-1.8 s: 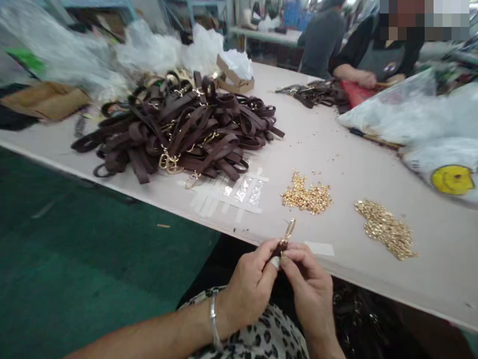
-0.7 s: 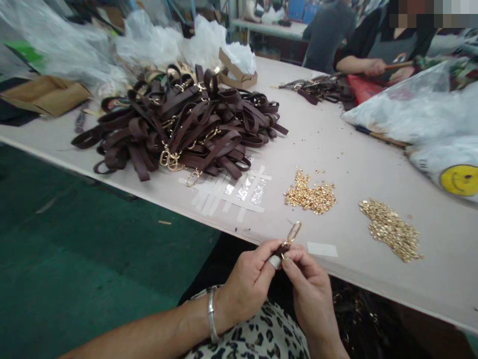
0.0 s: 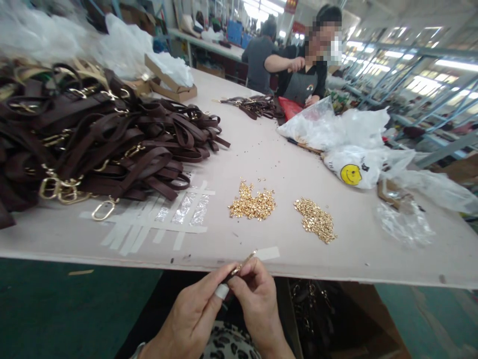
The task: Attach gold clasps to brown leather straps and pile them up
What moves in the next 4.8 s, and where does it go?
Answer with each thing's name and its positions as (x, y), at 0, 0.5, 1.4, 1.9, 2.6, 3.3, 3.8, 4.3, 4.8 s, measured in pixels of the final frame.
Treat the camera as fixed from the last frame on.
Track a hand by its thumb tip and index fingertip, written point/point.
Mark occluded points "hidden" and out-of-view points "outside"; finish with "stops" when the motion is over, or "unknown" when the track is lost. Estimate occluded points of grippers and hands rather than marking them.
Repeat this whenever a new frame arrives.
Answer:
brown leather strap with gold clasp: (232, 274) (226, 273) (227, 272) (226, 273) (229, 273) (227, 266) (224, 273) (250, 284) hidden
left hand: (227, 290)/(240, 265) (229, 282)/(234, 265) (230, 284)/(235, 276) (228, 285)/(233, 277) (230, 286)/(233, 279) (229, 278)/(235, 268) (221, 284)/(231, 277) (241, 303)/(250, 286) (113, 213)/(112, 194)
right hand: (229, 280)/(239, 282) (312, 231)/(311, 227) (309, 230)/(305, 227) (315, 233)/(313, 227) (311, 235)/(308, 228) (249, 275)/(253, 267) (234, 285)/(238, 286) (240, 288)/(249, 262) unknown

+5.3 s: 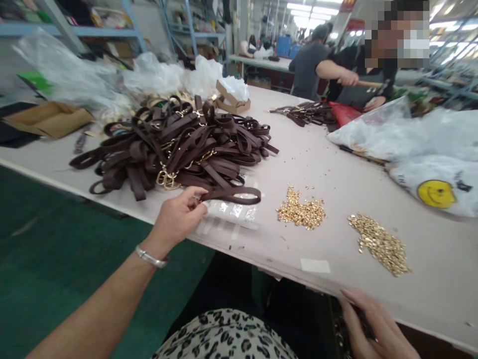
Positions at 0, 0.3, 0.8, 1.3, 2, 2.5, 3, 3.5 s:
brown leather strap with gold clasp: (230, 194) (221, 256) (226, 247) (252, 241) (264, 253) (274, 258) (265, 257) (272, 253)
left hand: (205, 205)/(207, 194) (218, 223)/(223, 213) (231, 243)/(228, 219) (256, 251)/(260, 238) (261, 262)/(277, 248) (269, 265)/(283, 247) (270, 265)/(280, 249) (280, 268)/(276, 257)

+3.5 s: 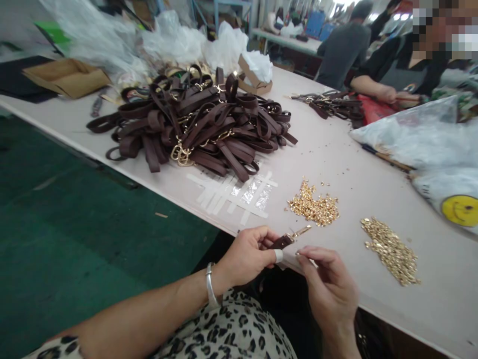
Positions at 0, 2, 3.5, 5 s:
brown leather strap with gold clasp: (235, 164) (239, 188) (268, 226) (271, 245)
left hand: (288, 259)/(285, 248) (241, 171)/(240, 164) (268, 241)/(278, 220) (285, 260)/(286, 249)
right hand: (304, 260)/(310, 255) (355, 304)/(353, 290) (278, 230)/(276, 227) (372, 245)/(369, 241)

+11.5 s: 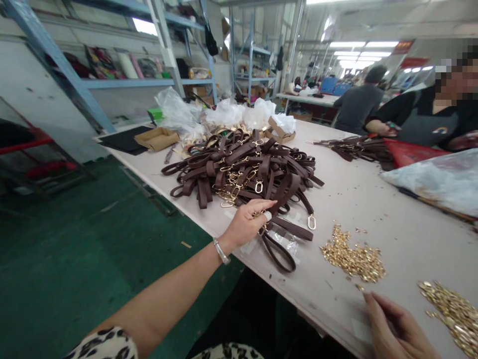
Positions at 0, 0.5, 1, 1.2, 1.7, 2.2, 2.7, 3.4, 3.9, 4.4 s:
brown leather strap with gold clasp: (282, 197) (290, 222) (329, 260) (328, 263) (330, 265) (368, 341) outside (327, 328) (320, 311) (316, 315)
left hand: (272, 219)/(279, 206) (307, 245)/(304, 240) (335, 291)/(333, 289) (334, 296)/(333, 294) (334, 297)/(332, 299) (336, 322)/(350, 328) (343, 323)/(347, 319) (338, 339)/(338, 336) (323, 326)/(327, 319) (315, 328)/(321, 323)
right hand: (371, 296)/(380, 296) (370, 318)/(372, 311) (339, 325)/(336, 317) (336, 324)/(332, 318) (340, 326)/(335, 315) (347, 330)/(352, 331) (360, 352)/(355, 339) (420, 348)/(423, 333) (433, 311)/(422, 296) (436, 312)/(426, 296)

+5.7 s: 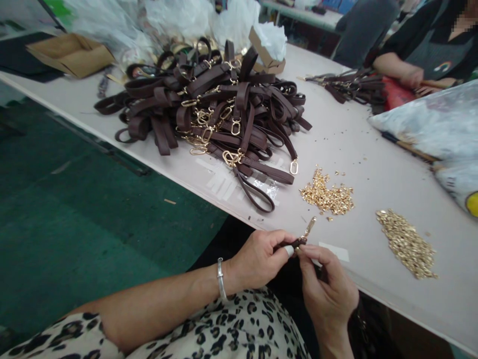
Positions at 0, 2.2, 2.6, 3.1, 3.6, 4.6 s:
brown leather strap with gold clasp: (255, 192) (254, 199) (256, 207) (249, 221) (249, 264) (287, 244)
left hand: (291, 251)/(306, 248) (226, 153)/(229, 155) (237, 178)/(230, 163) (236, 188)/(240, 178) (279, 250)/(279, 212) (290, 248)/(303, 243)
right hand: (303, 257)/(304, 253) (320, 260)/(317, 250) (320, 233)/(323, 217) (346, 240)/(349, 236) (305, 245)/(306, 239) (294, 253)/(292, 252)

